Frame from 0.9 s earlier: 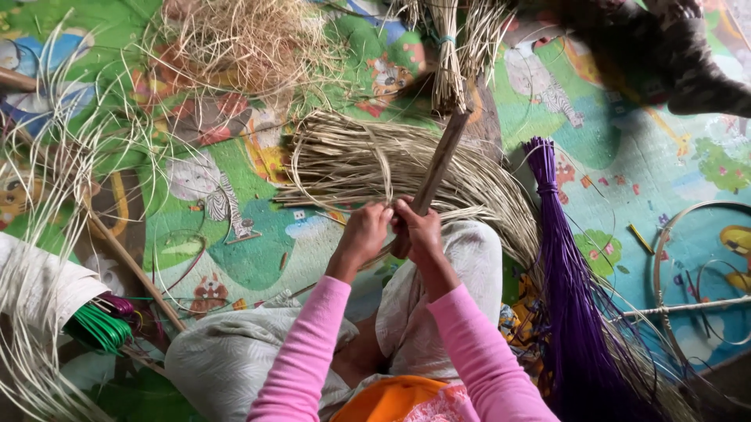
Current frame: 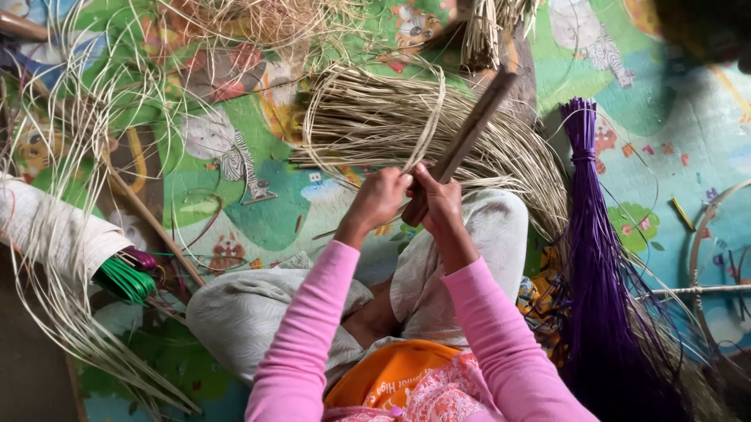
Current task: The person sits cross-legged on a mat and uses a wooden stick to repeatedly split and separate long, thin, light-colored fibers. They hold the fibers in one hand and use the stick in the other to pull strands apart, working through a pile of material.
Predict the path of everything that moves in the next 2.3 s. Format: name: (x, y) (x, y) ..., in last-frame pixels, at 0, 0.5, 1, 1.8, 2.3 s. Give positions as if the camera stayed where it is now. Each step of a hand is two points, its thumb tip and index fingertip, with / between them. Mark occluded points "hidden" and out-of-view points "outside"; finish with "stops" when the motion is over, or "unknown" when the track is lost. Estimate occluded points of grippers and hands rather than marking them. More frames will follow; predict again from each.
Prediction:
wooden stick: (460, 143) (488, 137) (524, 153) (437, 185) (393, 188)
small bunch of pale fiber strands: (429, 123) (187, 234) hidden hidden hidden
small bunch of pale fiber strands: hidden hidden hidden (424, 137) (371, 113)
left hand: (408, 178)/(400, 192) (136, 252)/(148, 258) unknown
right hand: (417, 161)/(419, 163) (449, 140)/(449, 142) (512, 137)/(502, 143) (381, 224)/(389, 215) (381, 229)/(381, 230)

